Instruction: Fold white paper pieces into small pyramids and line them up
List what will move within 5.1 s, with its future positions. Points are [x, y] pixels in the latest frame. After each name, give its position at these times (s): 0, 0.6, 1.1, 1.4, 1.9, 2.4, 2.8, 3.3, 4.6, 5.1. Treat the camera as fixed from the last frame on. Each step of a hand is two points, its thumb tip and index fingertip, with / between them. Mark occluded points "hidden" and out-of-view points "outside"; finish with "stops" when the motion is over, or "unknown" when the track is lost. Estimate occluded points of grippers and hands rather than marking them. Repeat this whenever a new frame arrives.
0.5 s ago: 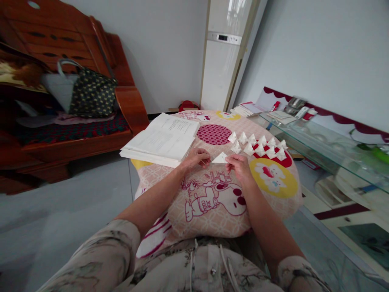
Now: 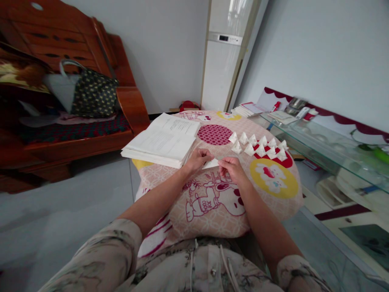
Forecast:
left hand: [215, 157]/[209, 161] [214, 154]/[207, 161] [218, 157]/[212, 162] [215, 151]/[213, 161] [217, 154]/[216, 160] [219, 160]/[217, 161] [219, 159]/[217, 161] [220, 160]/[218, 163] [214, 155]/[211, 158] [215, 157]/[211, 160]
right hand: [217, 162]/[220, 169] [218, 161]/[222, 169] [220, 159]/[224, 167] [220, 159]/[222, 167] [221, 160]/[221, 159] [222, 158]/[221, 157] [221, 159]/[221, 156] [223, 158]/[222, 157] [219, 159]/[220, 163] [219, 161]/[220, 164]

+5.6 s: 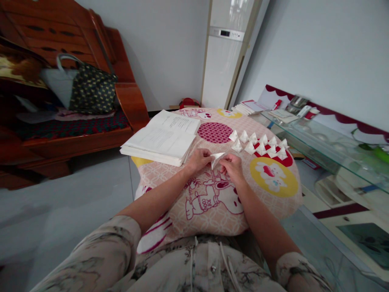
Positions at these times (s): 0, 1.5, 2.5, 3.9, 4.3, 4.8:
left hand: [215, 158]/[210, 161] [220, 161]/[218, 164] [216, 152]/[214, 160] stops

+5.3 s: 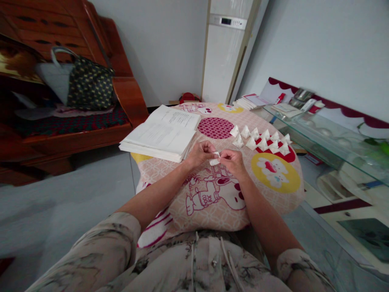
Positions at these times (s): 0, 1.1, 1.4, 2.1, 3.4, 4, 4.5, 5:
small folded white paper: [215, 158] [214, 158] [214, 160] [218, 157] [223, 155] [215, 152] [215, 157] [214, 160]
right hand: [219, 159]/[223, 163] [215, 159]/[218, 162] [217, 156]/[218, 158] [222, 153]/[222, 156] [227, 152]/[229, 154] [218, 159]/[217, 160] [215, 158]/[216, 164] [213, 160]/[216, 166]

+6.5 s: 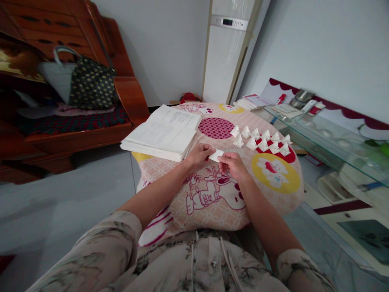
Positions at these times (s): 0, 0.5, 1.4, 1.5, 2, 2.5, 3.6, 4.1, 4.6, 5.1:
small folded white paper: [216, 156] [220, 163] stops
left hand: [218, 150]/[211, 157] [217, 163]/[220, 162] [212, 166]/[218, 166] [213, 166]/[218, 167] [214, 163]/[214, 164] [212, 159]/[209, 163] [211, 159]/[211, 160] [210, 162]/[217, 167] [210, 162]/[217, 167] [211, 159]/[216, 158]
right hand: [217, 158]/[221, 164] [216, 164]/[220, 168] [222, 166]/[219, 167] [221, 166]/[219, 169] [222, 164]/[221, 169] [223, 162]/[223, 166] [222, 163]/[224, 165] [221, 163]/[223, 165] [224, 164]/[224, 163] [218, 162]/[218, 161]

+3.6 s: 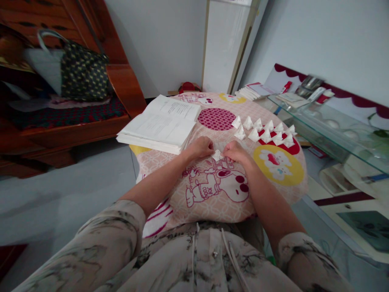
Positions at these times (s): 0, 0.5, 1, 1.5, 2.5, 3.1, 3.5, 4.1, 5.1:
small folded white paper: [218, 155] [219, 156] [220, 156] [217, 156] [217, 155] [218, 156] [222, 151] stops
left hand: [212, 152]/[211, 153] [211, 154]/[217, 159] [211, 155]/[217, 160] [211, 151]/[217, 151] [214, 152]/[218, 149] [216, 157]/[217, 155] [217, 138]/[218, 144] [224, 146]/[219, 148] [226, 149]/[221, 152]
right hand: [223, 155]/[225, 158] [222, 156]/[224, 157] [225, 156]/[225, 155] [219, 155]/[218, 153] [219, 156]/[221, 152] [220, 159]/[223, 156] [224, 148]/[230, 151] [225, 143]/[230, 147] [222, 147]/[226, 151]

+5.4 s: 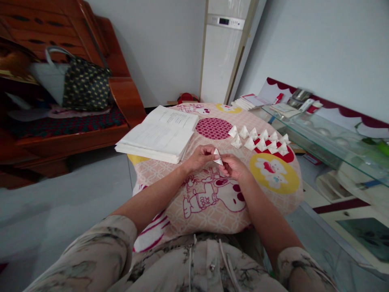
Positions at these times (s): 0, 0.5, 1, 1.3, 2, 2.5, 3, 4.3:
small folded white paper: [218, 157] [212, 150] [213, 149] [213, 149] [213, 150] [213, 152] [213, 154] [214, 156]
left hand: [222, 157]/[215, 161] [217, 150]/[207, 156] [216, 151]/[209, 152] [216, 150]/[207, 152] [215, 149]/[210, 150] stops
right hand: [216, 158]/[220, 162] [214, 153]/[215, 158] [214, 154]/[214, 157] [213, 154]/[215, 158] [214, 154]/[216, 162] [214, 157]/[218, 165] [215, 157]/[218, 164] [215, 159]/[219, 168]

